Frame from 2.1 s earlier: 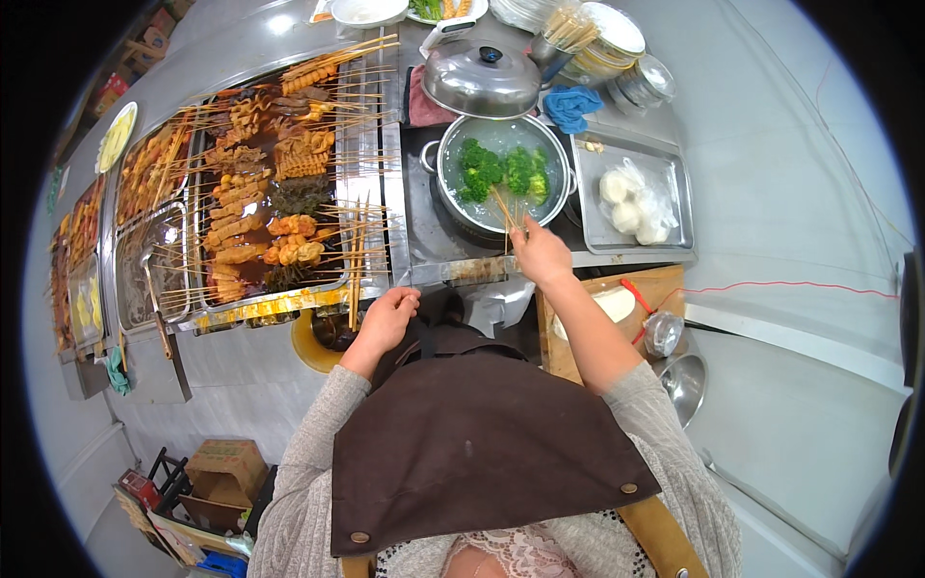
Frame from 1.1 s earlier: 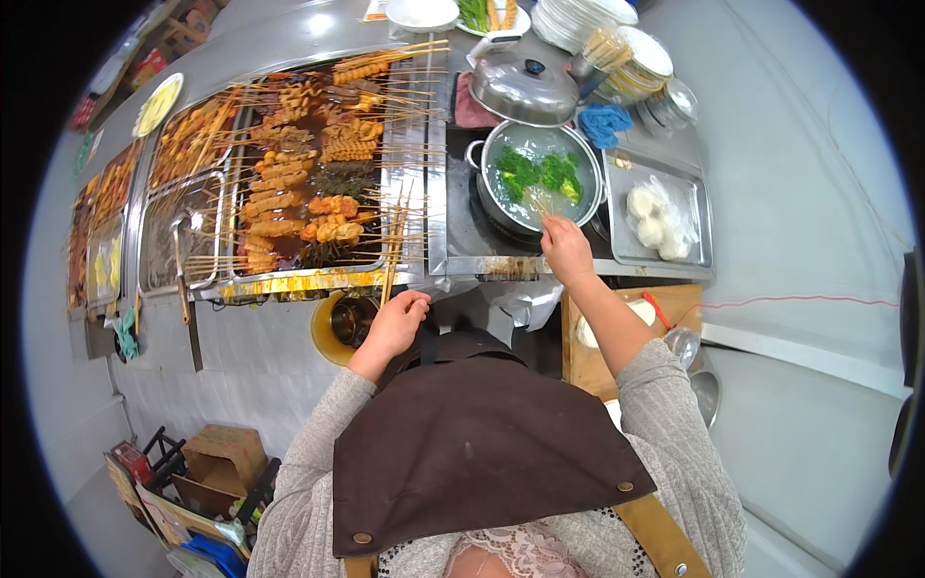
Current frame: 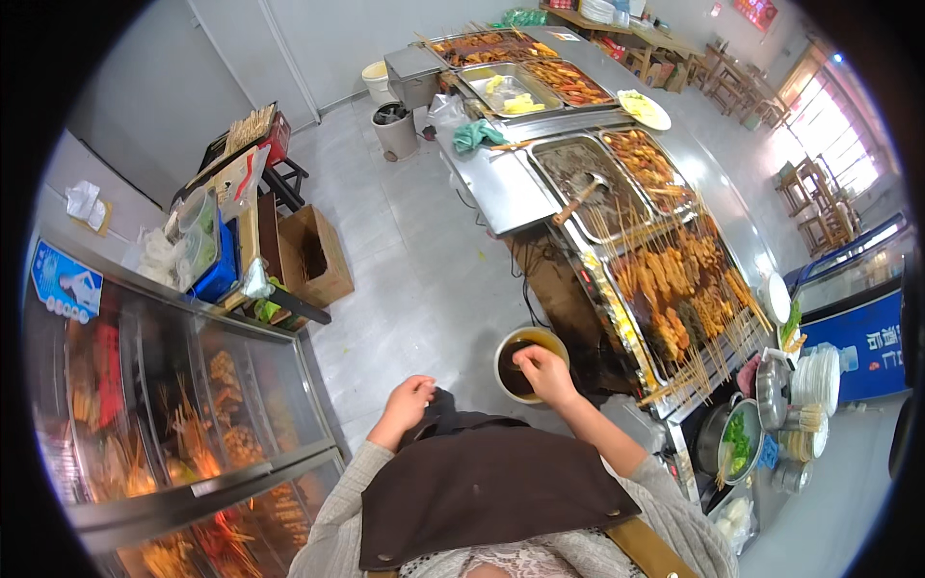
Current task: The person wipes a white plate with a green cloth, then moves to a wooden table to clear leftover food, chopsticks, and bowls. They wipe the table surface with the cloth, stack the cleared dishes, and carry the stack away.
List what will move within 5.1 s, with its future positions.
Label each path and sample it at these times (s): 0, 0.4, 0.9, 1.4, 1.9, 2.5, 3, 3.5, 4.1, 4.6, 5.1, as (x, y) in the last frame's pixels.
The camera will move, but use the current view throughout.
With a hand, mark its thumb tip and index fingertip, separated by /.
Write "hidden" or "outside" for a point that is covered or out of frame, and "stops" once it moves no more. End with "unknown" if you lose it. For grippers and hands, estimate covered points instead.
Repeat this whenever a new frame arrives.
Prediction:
green cloth: (476, 136) (476, 136) (453, 124) (320, 78) (343, 42) (381, 13) (432, 11) (493, 10) (568, 23) (621, 35) (678, 53)
left hand: (429, 383)/(432, 382) (341, 314)/(348, 317) (311, 187)/(318, 191) (299, 98)/(305, 109) (335, 59)/(343, 67) (362, 14)/(366, 18) (428, 11)/(434, 16) (487, 8)/(490, 11) (562, 15)/(568, 19) (623, 26)/(624, 28) (678, 45)/(677, 49)
right hand: (520, 357)/(519, 356) (463, 180)/(474, 181) (453, 120)/(460, 123) (324, 59)/(322, 60) (346, 22)/(344, 25) (401, 8)/(399, 9) (449, 2)/(451, 4) (513, 4)/(510, 5) (574, 25)/(578, 27) (624, 37)/(625, 40) (682, 53)/(680, 54)

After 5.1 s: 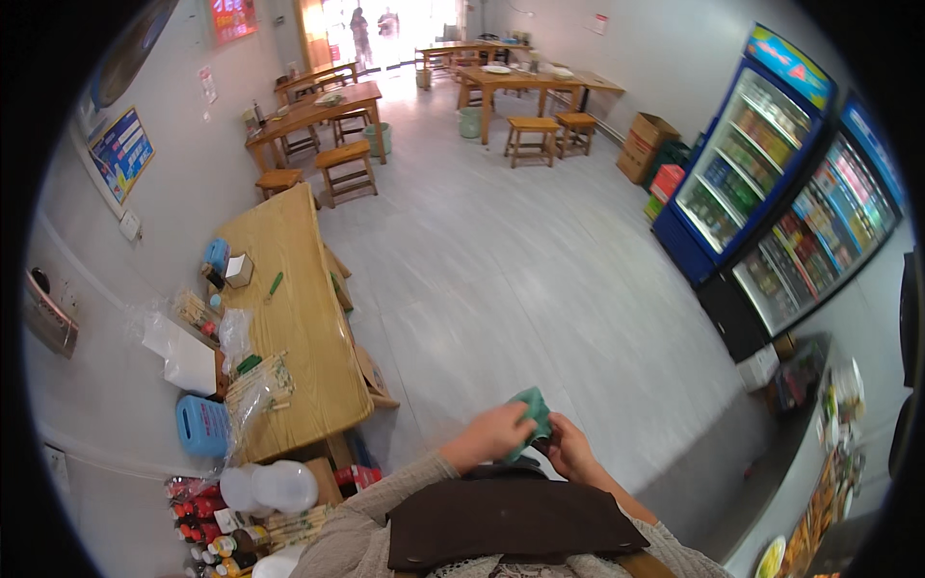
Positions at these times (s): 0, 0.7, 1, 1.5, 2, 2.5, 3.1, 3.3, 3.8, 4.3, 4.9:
green cloth: (530, 416) (434, 215) (429, 157) (440, 117) (404, 95) (372, 96) stops
bunch of used bamboo skewers: hidden hidden hidden hidden hidden (325, 83) (320, 86) (320, 92) (322, 87) (334, 88) (348, 75)
single bamboo skewer: hidden hidden hidden hidden hidden hidden (306, 114) (306, 114) (306, 114) (306, 122) (351, 84)
left hand: (533, 422)/(524, 418) (421, 196)/(426, 204) (417, 141)/(423, 150) (402, 120)/(402, 126) (368, 124)/(368, 130) (339, 111)/(340, 115) (319, 102)/(314, 102) (319, 108)/(315, 107) (325, 97)/(325, 101) (305, 126)/(302, 127) (353, 86)/(354, 88)
right hand: (551, 415)/(544, 417) (435, 197)/(424, 199) (430, 136)/(424, 142) (439, 104)/(438, 106) (403, 85)/(403, 88) (373, 85)/(375, 87) (344, 95)/(344, 95) (342, 101)/(342, 101) (335, 95)/(337, 99) (338, 95)/(338, 98) (349, 85)/(351, 88)

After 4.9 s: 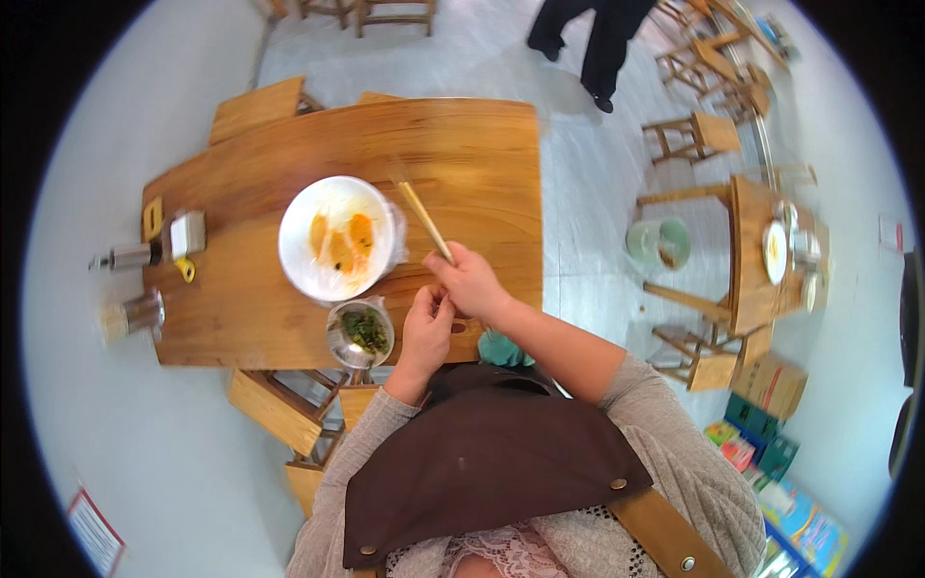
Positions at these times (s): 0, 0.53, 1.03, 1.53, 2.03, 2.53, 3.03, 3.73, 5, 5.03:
small steel bowl: (360, 334) (360, 334) (360, 334) (375, 332) (444, 286) (456, 249) (436, 247) (429, 232) (244, 306) (244, 306)
small plastic liner with leftover greens: (363, 331) (363, 331) (363, 331) (375, 329) (442, 285) (459, 268) (441, 264) (437, 241) (366, 225) (367, 225)
pair of wooden chopsticks: (428, 224) (526, 277) hidden hidden hidden hidden hidden hidden hidden hidden
bunch of used bamboo skewers: (432, 236) (544, 299) hidden hidden hidden hidden hidden hidden hidden hidden
left hand: (449, 297)/(450, 301) (485, 319)/(486, 321) (304, 344)/(310, 338) (336, 327)/(357, 320) (389, 256)/(398, 239) (399, 272)/(401, 266) (405, 240)/(421, 239) (411, 238)/(404, 228) (252, 324)/(259, 323) (259, 323)/(266, 320)
right hand: (433, 259)/(435, 265) (519, 300)/(519, 303) (548, 238)/(546, 231) (403, 320)/(390, 299) (486, 281)/(479, 255) (492, 259)/(490, 237) (484, 236)/(462, 224) (440, 254)/(458, 243) (399, 237)/(404, 231) (400, 237)/(402, 231)

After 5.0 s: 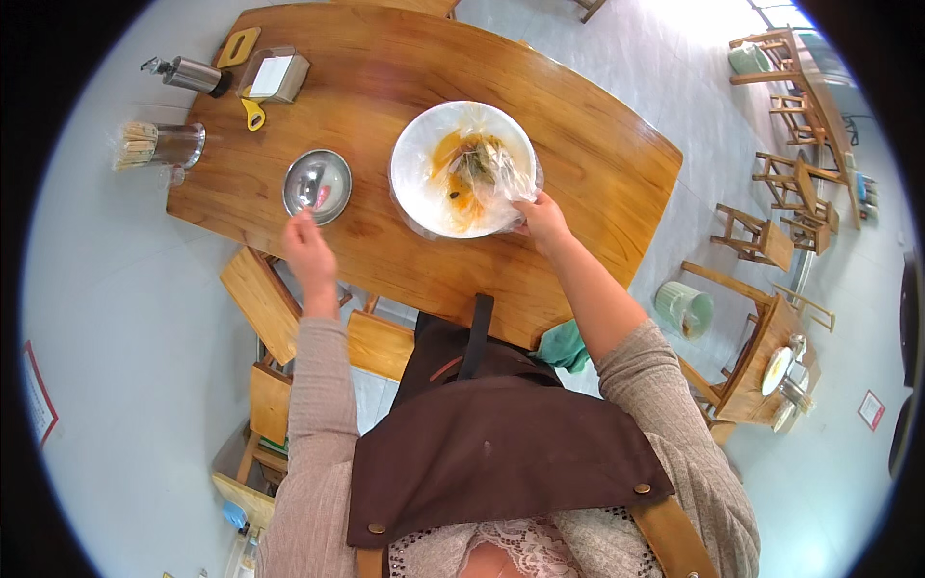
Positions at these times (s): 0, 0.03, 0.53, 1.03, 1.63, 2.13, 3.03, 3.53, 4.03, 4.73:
large white plate: (464, 169) (464, 169) (542, 211) (593, 258) (585, 261) (590, 258) (576, 233) stops
small plastic liner with leftover greens: (491, 171) (492, 171) (572, 217) (605, 275) (602, 272) (606, 273) hidden hidden hidden hidden
large sauce-stained plastic liner: (458, 176) (459, 176) (530, 216) (569, 254) (561, 252) (571, 261) (568, 260) (561, 259) (597, 286) (603, 245)
left hand: (311, 210)/(316, 212) (322, 213)/(327, 213) (456, 172)/(471, 180) (576, 200)/(575, 199) (548, 198)/(529, 214) (594, 244)/(593, 243) (560, 299)/(558, 301) (553, 293)/(557, 293) (613, 328)/(605, 320) (558, 352)/(569, 329)
right hand: (513, 199)/(515, 195) (512, 199)/(513, 193) (589, 251)/(585, 238) (602, 300)/(598, 287) (599, 292)/(596, 279) (602, 289)/(598, 277) (578, 285)/(569, 280) (600, 279)/(595, 275) (620, 308)/(610, 297) (617, 264)/(620, 258)

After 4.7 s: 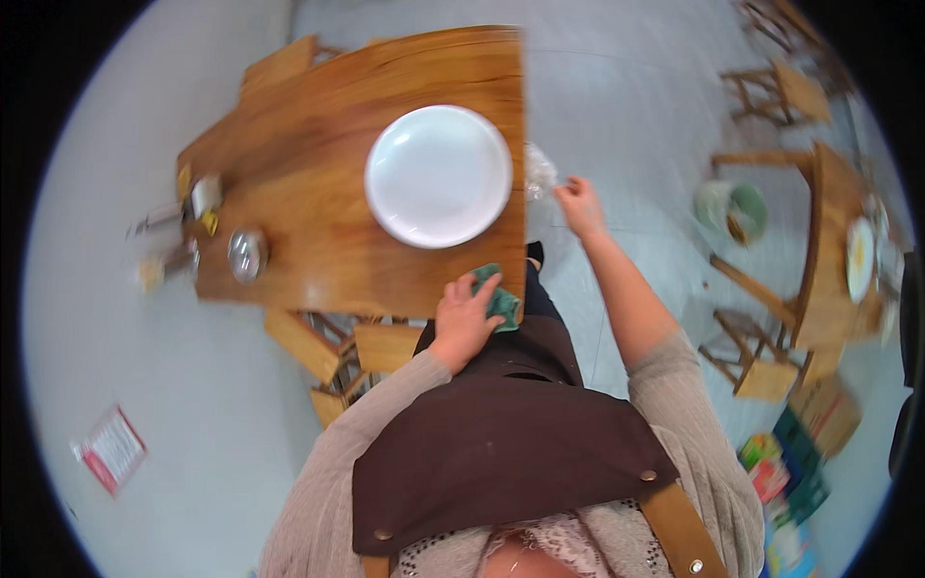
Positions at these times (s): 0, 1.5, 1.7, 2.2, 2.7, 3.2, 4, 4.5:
green cloth: (496, 298) (400, 236) (431, 284) (303, 276) (353, 270) (342, 254) (685, 493) (794, 386)
large white plate: (438, 176) (413, 134) (397, 158) (392, 196) stops
small steel bowl: (247, 256) (247, 256) (247, 256) (245, 255) (323, 210) (387, 191) hidden hidden
left hand: (495, 312)/(497, 283) (410, 216)/(406, 203) (438, 274)/(434, 260) (262, 270)/(284, 265) (327, 237)/(335, 238) (351, 201)/(363, 215) (694, 472)/(693, 466) (780, 382)/(788, 359)
right hand: (553, 185)/(564, 177) (503, 138)/(504, 140) (476, 153)/(475, 156) (471, 187)/(472, 189) (466, 206)/(474, 210) (611, 330)/(602, 326) (690, 492)/(686, 481) (785, 390)/(777, 370)

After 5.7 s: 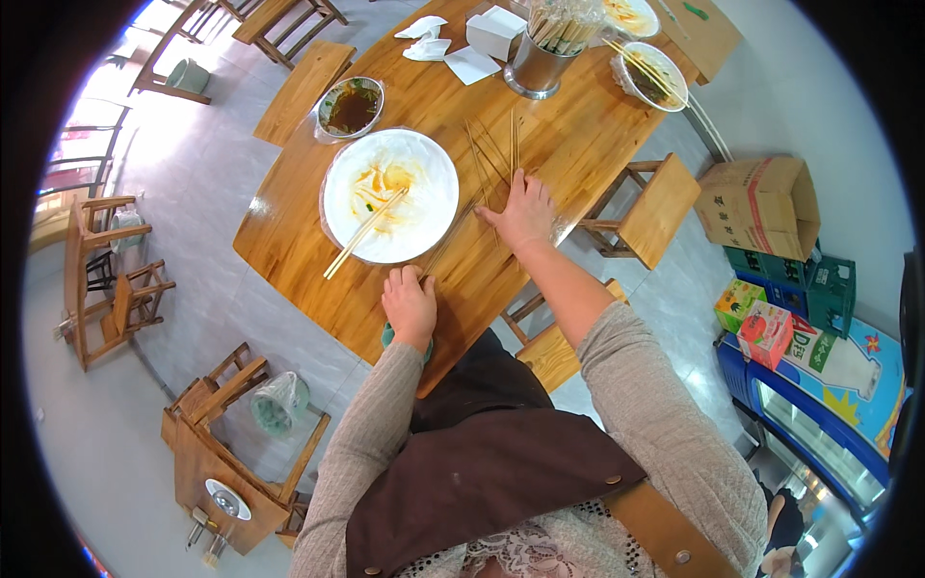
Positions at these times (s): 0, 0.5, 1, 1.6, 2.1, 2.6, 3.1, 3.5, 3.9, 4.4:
bunch of used bamboo skewers: (499, 152) (547, 216) (509, 203) (579, 145) (667, 82) (634, 61) (677, 53) (708, 54) (360, 199) (262, 402)
pair of wooden chopsticks: (645, 69) (645, 69) (645, 69) (645, 69) (645, 69) (623, 55) (683, 52) (703, 37) (376, 174) (282, 354)
pair of wooden chopsticks: (366, 233) (366, 233) (366, 233) (366, 233) (366, 233) (369, 233) (375, 235) (347, 221) (394, 199) (324, 334)
left hand: (430, 279)/(419, 273) (452, 266)/(445, 266) (491, 253)/(482, 253) (546, 217)/(536, 223) (491, 222)/(487, 223) (348, 255)/(343, 246) (361, 259)/(353, 254) (363, 249)/(366, 256) (426, 243)/(422, 229) (318, 412)/(314, 400)
right hand: (486, 201)/(523, 171) (550, 244)/(557, 247) (494, 229)/(513, 242) (543, 201)/(549, 193) (665, 108)/(671, 103) (639, 77)/(649, 75) (672, 65)/(675, 75) (693, 66)/(683, 66) (420, 226)/(414, 223) (310, 347)/(318, 351)

